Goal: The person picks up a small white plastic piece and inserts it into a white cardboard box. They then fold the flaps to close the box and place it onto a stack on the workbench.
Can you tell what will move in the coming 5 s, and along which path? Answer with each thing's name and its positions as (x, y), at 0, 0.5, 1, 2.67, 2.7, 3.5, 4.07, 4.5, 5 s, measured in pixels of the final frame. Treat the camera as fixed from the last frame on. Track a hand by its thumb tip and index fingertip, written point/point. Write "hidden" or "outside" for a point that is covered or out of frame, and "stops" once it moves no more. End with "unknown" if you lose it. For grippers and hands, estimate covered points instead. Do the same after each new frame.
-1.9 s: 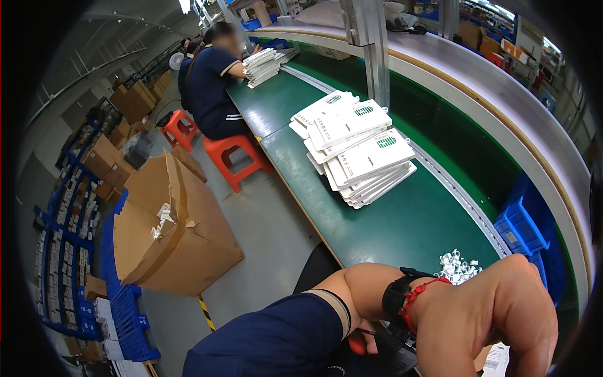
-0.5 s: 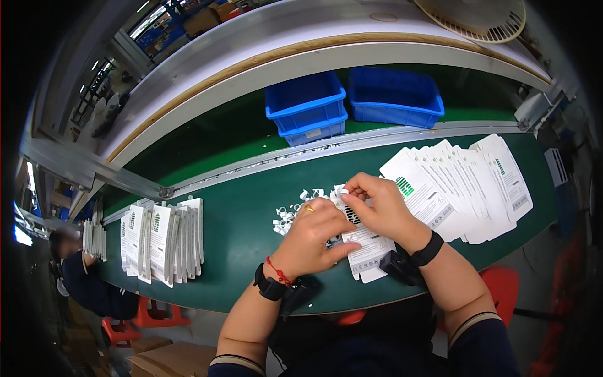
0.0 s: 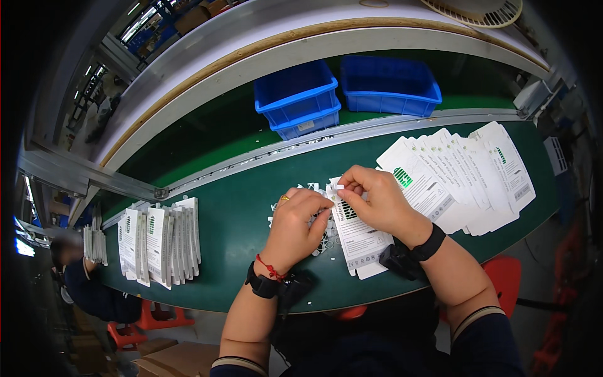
flat white battery boxes with green logo: (361, 233) (361, 233) (362, 225) (336, 204) (334, 201) (324, 171) (320, 162) (331, 160) (336, 157)
small white plastic piece: (339, 188) (333, 198) (330, 203) hidden hidden hidden hidden hidden hidden
left hand: (328, 214)/(329, 208) (335, 211)/(330, 192) (330, 211)/(327, 204) (317, 196)/(295, 166) (313, 192)/(290, 164) (292, 187)/(286, 170) (297, 196)/(291, 166) (328, 203)/(325, 178) (318, 197)/(304, 171)
right hand: (341, 192)/(346, 189) (340, 203)/(342, 197) (350, 204)/(363, 169) (344, 200)/(336, 181) (341, 206)/(332, 188) (367, 154)/(358, 145) (365, 161)/(360, 149) (353, 176)/(352, 151) (342, 194)/(334, 179)

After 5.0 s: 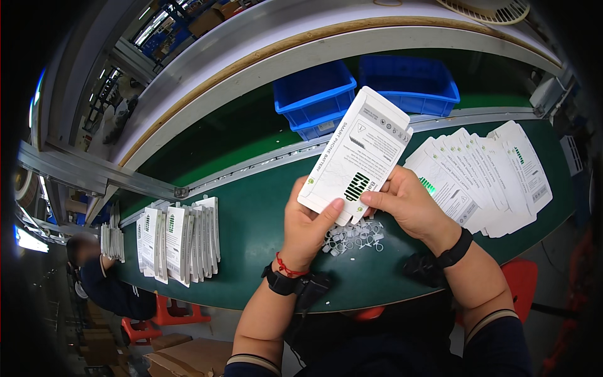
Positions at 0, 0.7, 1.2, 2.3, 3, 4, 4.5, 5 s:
flat white battery boxes with green logo: (356, 157) (346, 175) (345, 176) (369, 153) (355, 196) (355, 194) (356, 200) (358, 197)
left hand: (338, 198)/(324, 172) (354, 210)/(327, 169) (337, 199)/(324, 171) (340, 209)/(317, 162) (305, 191)/(279, 159) (321, 194)/(313, 180) (317, 191)/(312, 180) (318, 200)/(319, 197)
right hand: (362, 195)/(354, 179) (361, 205)/(349, 195) (357, 215)/(348, 195) (391, 155)/(371, 158) (402, 144)/(396, 129) (366, 200)/(365, 199) (365, 191)/(364, 190) (385, 166)/(376, 171)

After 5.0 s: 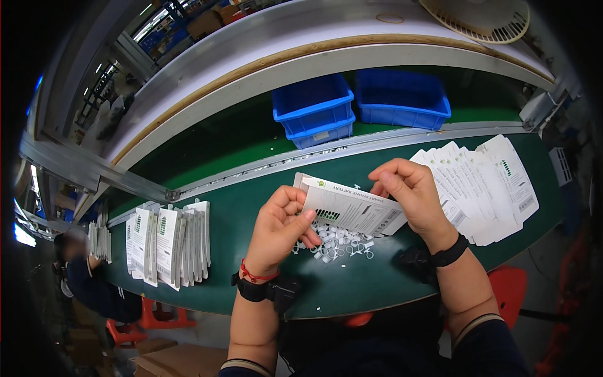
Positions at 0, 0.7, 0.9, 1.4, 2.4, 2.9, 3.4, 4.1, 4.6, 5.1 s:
flat white battery boxes with green logo: (351, 206) (314, 178) (315, 179) (320, 177) (339, 185) (339, 188) (340, 192) (343, 189) (350, 153) (310, 204)
left hand: (312, 208)/(312, 205) (277, 187)/(281, 186) (278, 187)/(282, 186) (288, 189)/(292, 184) (312, 194)/(318, 185) (317, 203)/(323, 189) (330, 211)/(328, 187) (338, 211)/(325, 186) (317, 189)/(277, 156) (295, 262)/(295, 150)
right hand: (378, 177)/(369, 181) (377, 177)/(364, 167) (375, 182)/(363, 168) (376, 191)/(368, 173) (369, 229)/(358, 194) (366, 220)/(354, 194) (365, 226)/(354, 201) (363, 205)/(356, 197) (377, 198)/(365, 188) (393, 194)/(341, 205)

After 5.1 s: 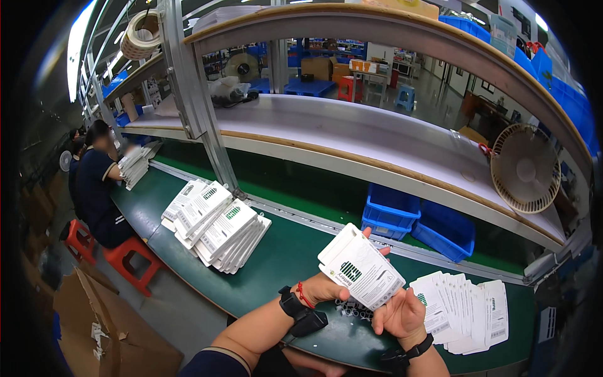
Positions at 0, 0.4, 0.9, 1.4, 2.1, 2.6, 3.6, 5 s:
flat white battery boxes with green logo: (362, 269) (358, 270) (361, 275) (352, 265) (362, 284) (374, 272) (395, 282) (371, 297)
left hand: (348, 297)/(370, 230) (339, 296)/(375, 241) (349, 302)/(379, 251) (343, 293)/(369, 241) (350, 272)/(381, 261) (363, 270)/(371, 279) (373, 303)/(376, 306) (368, 282)/(371, 292)
right hand: (414, 288)/(374, 281) (408, 288)/(371, 286) (388, 285)/(372, 297) (406, 278)/(396, 284) (377, 298)/(374, 308) (389, 287)/(380, 297) (408, 278)/(394, 279) (378, 294)/(367, 297)

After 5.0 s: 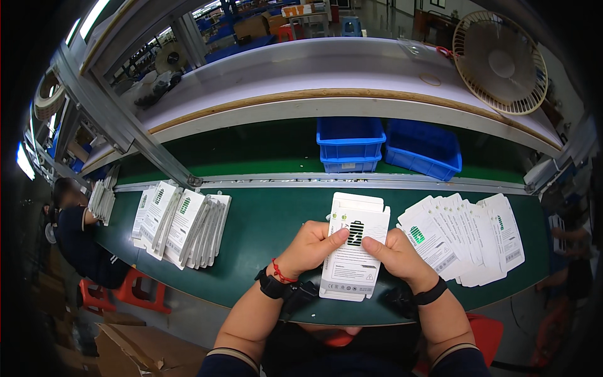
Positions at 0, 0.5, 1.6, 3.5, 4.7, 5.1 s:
flat white battery boxes with green logo: (355, 246) (363, 234) (366, 230) (336, 218) (356, 214) (358, 218)
left hand: (345, 231)/(354, 240) (333, 220)/(341, 228) (346, 231)/(349, 225) (312, 208)/(320, 208) (336, 207)/(341, 208) (348, 218)/(353, 226)
right hand: (361, 242)/(351, 247) (371, 231)/(362, 232) (372, 225)/(368, 207) unknown

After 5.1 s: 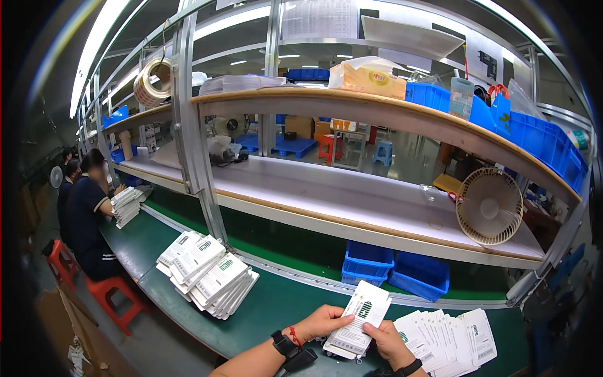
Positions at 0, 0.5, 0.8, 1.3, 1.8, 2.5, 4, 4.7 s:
flat white battery boxes with green logo: (358, 320) (359, 322) (359, 321) (350, 328) (338, 316) (338, 322) (364, 314) (364, 314)
left hand: (352, 317)/(353, 325) (353, 320)/(354, 335) (354, 321)/(352, 334) (345, 308)/(349, 323) (327, 290)/(339, 303) (330, 292)/(341, 305) (351, 323)/(347, 330) (353, 323)/(344, 332)
right hand: (363, 326)/(355, 325) (363, 328)/(355, 323) (356, 335)/(351, 326) (345, 351)/(338, 340) (366, 336)/(366, 339) (360, 342)/(354, 349) (359, 333)/(354, 328) (359, 332)/(355, 326)

